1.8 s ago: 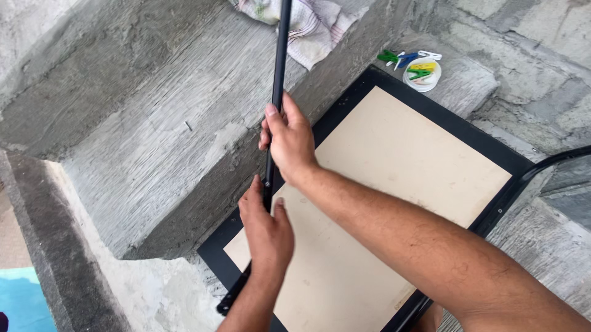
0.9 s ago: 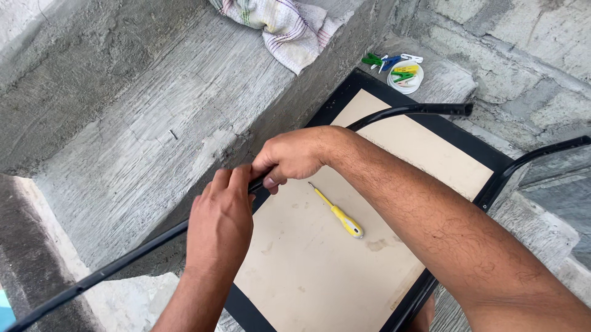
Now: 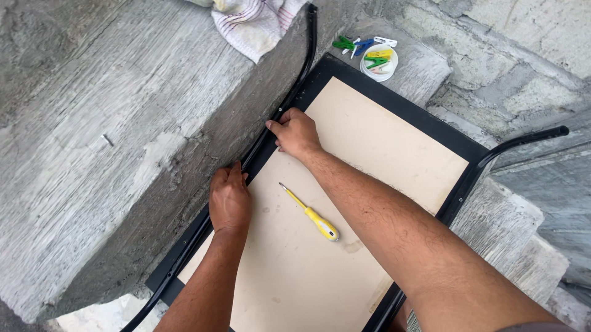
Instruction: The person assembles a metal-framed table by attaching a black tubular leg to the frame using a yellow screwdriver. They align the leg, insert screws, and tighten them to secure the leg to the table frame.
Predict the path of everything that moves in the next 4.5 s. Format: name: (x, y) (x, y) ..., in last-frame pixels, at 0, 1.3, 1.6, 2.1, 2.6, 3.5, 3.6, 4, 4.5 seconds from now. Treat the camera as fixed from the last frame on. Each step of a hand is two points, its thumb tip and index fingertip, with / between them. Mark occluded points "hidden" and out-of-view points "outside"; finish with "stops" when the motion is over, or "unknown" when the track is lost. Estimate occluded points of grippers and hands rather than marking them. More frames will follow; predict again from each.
black tubular leg: (240, 169) (242, 151) (245, 153) (245, 150) (253, 156) (243, 149) (237, 150) (213, 168) (205, 168)
left hand: (243, 173)/(238, 162) (242, 156)/(248, 137) (243, 154)/(247, 138) (241, 155)/(246, 139) (246, 227)/(226, 215) (130, 269)/(132, 265) (130, 273)/(129, 271) (119, 281)/(113, 278) (133, 274)/(113, 276)
right hand: (268, 123)/(279, 127) (288, 84)/(297, 88) (289, 87)/(297, 92) (288, 86)/(297, 93) (293, 85)/(301, 90) (309, 68)/(314, 74) (306, 73)/(313, 76) (171, 62)/(191, 62) (53, 136)/(64, 132)

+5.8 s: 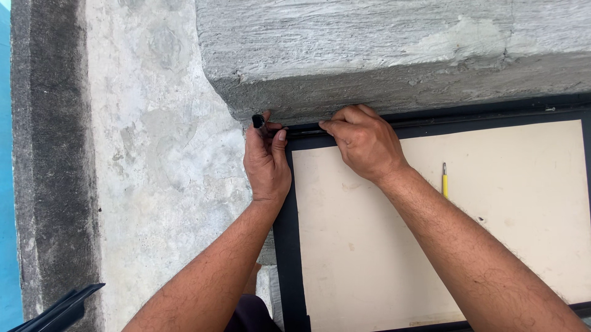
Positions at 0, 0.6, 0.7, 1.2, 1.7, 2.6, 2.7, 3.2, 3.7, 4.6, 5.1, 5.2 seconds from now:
black tubular leg: (434, 119) (428, 119) (428, 119) (429, 118) (439, 116) (449, 114) (452, 114) (446, 116) (445, 113) (451, 112) (455, 112) (452, 108)
yellow screwdriver: (446, 194) (446, 194) (446, 194) (446, 194) (446, 194) (446, 194) (446, 194) (450, 209) (395, 129) (361, 105) (365, 108) (359, 106)
left hand: (282, 133)/(271, 115) (279, 129)/(265, 120) (279, 130)/(266, 121) (268, 131)/(266, 116) (289, 169)/(284, 157) (338, 159)/(319, 125) (340, 162)/(319, 125) (340, 162)/(320, 126) (341, 166)/(322, 129) unknown
right hand: (330, 129)/(326, 127) (330, 132)/(323, 126) (331, 130)/(320, 126) (332, 127)/(322, 123) (340, 126)/(327, 122) (337, 131)/(341, 126) (337, 131)/(341, 128) (438, 236)/(464, 224) (405, 149)/(412, 125) (367, 112)/(371, 87) (381, 114)/(379, 90) (383, 108)/(377, 89)

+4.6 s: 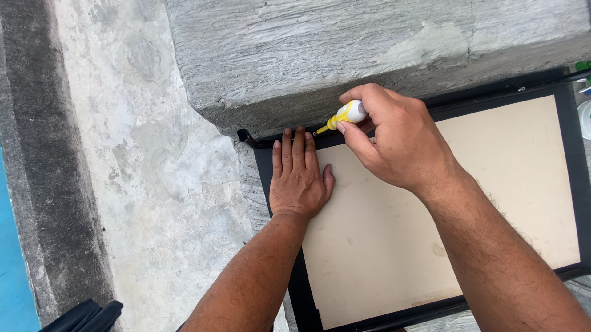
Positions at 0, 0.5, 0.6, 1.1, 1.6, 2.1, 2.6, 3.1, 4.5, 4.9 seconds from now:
black tubular leg: (424, 109) (427, 108) (423, 106) (428, 102) (421, 103) (422, 100) (412, 106) (412, 104) (417, 109) (423, 113)
yellow screwdriver: (340, 118) (344, 120) (339, 118) (331, 113) (330, 111) (335, 112) (322, 127) (324, 132) (321, 115) (324, 133)
right hand: (346, 124)/(347, 100) (359, 124)/(355, 102) (360, 119)/(354, 101) (373, 117)/(343, 93) (362, 111)/(346, 97) (369, 109)/(350, 98) (347, 132)/(335, 130) (350, 144)/(335, 135) (318, 106)/(357, 119) (327, 134)/(364, 154)

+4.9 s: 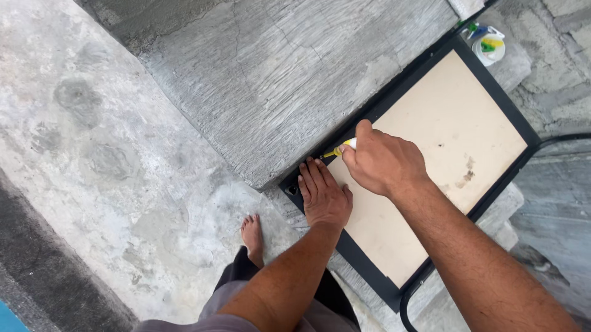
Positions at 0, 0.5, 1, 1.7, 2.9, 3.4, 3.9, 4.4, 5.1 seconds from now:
left hand: (346, 188)/(315, 163) (334, 196)/(314, 159) (320, 185)/(311, 164) (320, 183)/(311, 165) (325, 198)/(312, 161) (324, 197)/(311, 160) (323, 197)/(312, 161) (324, 200)/(311, 162) (318, 189)/(308, 170)
right hand: (344, 148)/(367, 148) (322, 150)/(351, 147) (329, 160)/(356, 151) (334, 161)/(352, 148) (330, 157)/(357, 160) (333, 159)/(354, 151) (345, 155)/(349, 150) (333, 161)/(343, 146) (330, 156)/(340, 147)

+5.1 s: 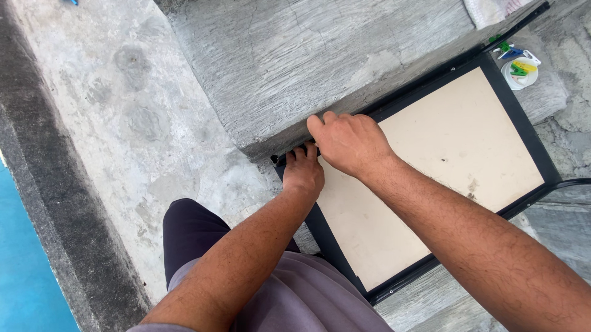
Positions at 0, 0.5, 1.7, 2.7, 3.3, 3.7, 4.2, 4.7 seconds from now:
right hand: (318, 135)/(330, 129) (317, 140)/(339, 130) (322, 133)/(333, 130) (316, 139)/(344, 133) (322, 138)/(345, 135) (330, 143)/(338, 137) (331, 137)/(335, 131) (318, 144)/(329, 139)

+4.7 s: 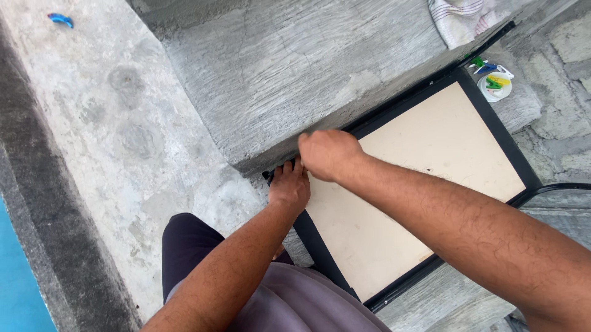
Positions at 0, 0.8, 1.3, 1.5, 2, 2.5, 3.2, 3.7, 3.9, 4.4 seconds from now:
left hand: (302, 181)/(299, 167) (306, 200)/(301, 175) (305, 194)/(302, 161) (305, 193)/(302, 169) (306, 202)/(301, 164) (307, 204)/(301, 170) (307, 205)/(301, 177) (308, 202)/(303, 175) (309, 204)/(303, 175) (308, 199)/(306, 165)
right hand: (303, 158)/(314, 153) (314, 162)/(321, 161) (318, 153)/(321, 151) (316, 158)/(320, 159) (315, 152)/(320, 151) (305, 153)/(318, 153) (313, 156)/(319, 158) (309, 155)/(315, 152) (314, 159)/(320, 150) (333, 153)/(346, 149)

